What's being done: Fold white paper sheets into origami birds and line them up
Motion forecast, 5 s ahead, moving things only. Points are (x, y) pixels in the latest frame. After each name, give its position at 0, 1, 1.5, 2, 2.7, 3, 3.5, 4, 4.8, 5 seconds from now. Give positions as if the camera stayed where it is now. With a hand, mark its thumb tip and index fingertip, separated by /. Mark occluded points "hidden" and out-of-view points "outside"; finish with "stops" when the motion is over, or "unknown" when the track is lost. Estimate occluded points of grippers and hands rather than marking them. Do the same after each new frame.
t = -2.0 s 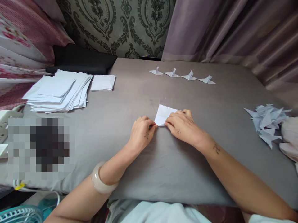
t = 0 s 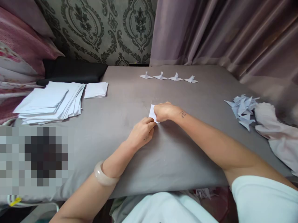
partly folded white paper bird: (154, 114) (154, 114) (154, 115) (154, 115) (160, 114) (159, 113) (158, 114) (156, 115) stops
left hand: (150, 126)/(157, 125) (148, 124)/(149, 125) (148, 124)/(147, 123) (147, 124)/(154, 124) (153, 127)/(158, 126) (154, 127)/(159, 124) (154, 127)/(160, 124) (153, 129)/(157, 125) (153, 129)/(158, 124) (150, 128)/(154, 126)
right hand: (160, 120)/(158, 118) (161, 119)/(159, 120) (161, 120)/(159, 119) (161, 121)/(157, 116) (171, 121)/(167, 121) (166, 126)/(161, 121) (166, 128)/(160, 121) (163, 130)/(159, 122) stops

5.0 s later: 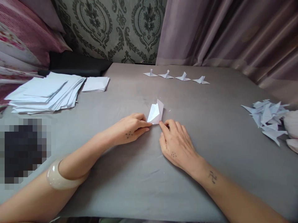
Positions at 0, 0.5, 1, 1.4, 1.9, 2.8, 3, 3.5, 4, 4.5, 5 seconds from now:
partly folded white paper bird: (156, 113) (156, 114) (155, 113) (154, 113) (154, 113) (155, 110) (150, 109) (151, 115) stops
left hand: (150, 129)/(154, 127) (147, 128)/(150, 129) (143, 128)/(147, 130) (142, 128)/(147, 129) (142, 121)/(145, 123) (143, 117)/(151, 114) (143, 117)/(146, 119) (146, 123)/(152, 122) (146, 125)/(149, 124) (152, 129)/(151, 128) (153, 125)/(150, 129)
right hand: (164, 133)/(159, 123) (162, 134)/(155, 126) (159, 135)/(154, 126) (154, 137)/(151, 124) (151, 137)/(147, 125) (164, 117)/(168, 108) (168, 114)/(171, 108) (178, 113)/(171, 111) (168, 126)/(161, 124) (165, 131)/(160, 128) (163, 127)/(162, 129)

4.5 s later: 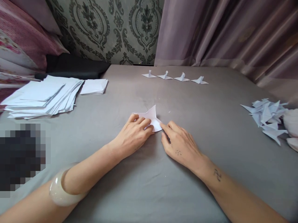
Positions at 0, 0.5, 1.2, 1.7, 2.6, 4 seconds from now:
left hand: (152, 131)/(151, 130) (153, 127)/(150, 131) (150, 128)/(148, 130) (152, 123)/(148, 128) stops
right hand: (165, 133)/(160, 130) (163, 129)/(162, 131) (163, 129)/(160, 127) (163, 125)/(162, 128) (167, 126)/(167, 129) (163, 125)/(163, 129)

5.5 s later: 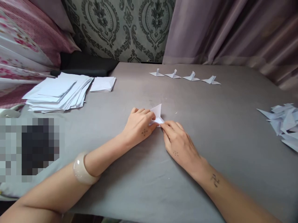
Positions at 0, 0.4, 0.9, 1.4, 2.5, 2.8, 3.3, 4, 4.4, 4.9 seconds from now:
partly folded white paper bird: (156, 115) (154, 115) (154, 115) (154, 117) (166, 119) (164, 118) (162, 117) (159, 118) (159, 119) (165, 119)
left hand: (157, 123)/(153, 122) (152, 121)/(152, 118) (149, 120)/(151, 118) (145, 125)/(149, 124) (155, 132)/(154, 133) (154, 129)/(154, 132) (153, 127)/(153, 130) (151, 127)/(151, 127) (149, 127)/(155, 126) (155, 132)/(163, 133)
right hand: (166, 131)/(158, 127) (160, 137)/(158, 127) (155, 139)/(155, 123) (161, 135)/(160, 130) (165, 132)/(165, 134) (165, 127)/(166, 133) (167, 125)/(169, 131) (168, 126)/(169, 129) (167, 126)/(167, 127) (170, 115)/(168, 118)

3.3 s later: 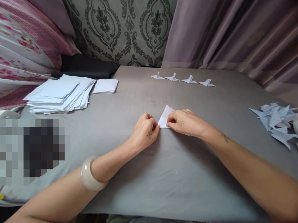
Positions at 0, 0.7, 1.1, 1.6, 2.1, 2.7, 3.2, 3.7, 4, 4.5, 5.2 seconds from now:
partly folded white paper bird: (166, 116) (164, 117) (163, 118) (170, 118) (172, 117) (170, 117) (168, 118) stops
left hand: (158, 126)/(157, 129) (156, 126)/(155, 126) (154, 125)/(159, 125) (161, 130)/(167, 132) (162, 131)/(170, 128) (159, 133)/(171, 130) (161, 138)/(167, 135) (160, 135)/(169, 126) (161, 135)/(169, 126) (161, 135)/(170, 127) (157, 124)/(160, 124)
right hand: (171, 124)/(173, 129) (172, 124)/(173, 127) (171, 125)/(171, 126) (175, 114)/(172, 117) (179, 129)/(173, 125) (178, 133)/(170, 125) (179, 134)/(169, 128) (179, 134)/(169, 129) (182, 131)/(172, 126) (182, 132)/(171, 128) (180, 134)/(169, 129)

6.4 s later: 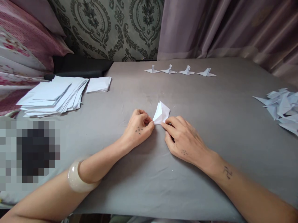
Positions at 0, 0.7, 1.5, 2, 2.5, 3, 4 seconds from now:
left hand: (153, 122)/(152, 125) (141, 110)/(143, 110) (146, 116)/(152, 114) (151, 120)/(156, 116) (157, 124)/(160, 123) (156, 124)/(160, 126) (160, 119)/(156, 123)
right hand: (169, 132)/(162, 129) (161, 135)/(156, 126) (161, 125)/(165, 121) (171, 116)/(172, 119) (167, 113)/(165, 115) (175, 118)/(171, 117) (170, 123)/(168, 127)

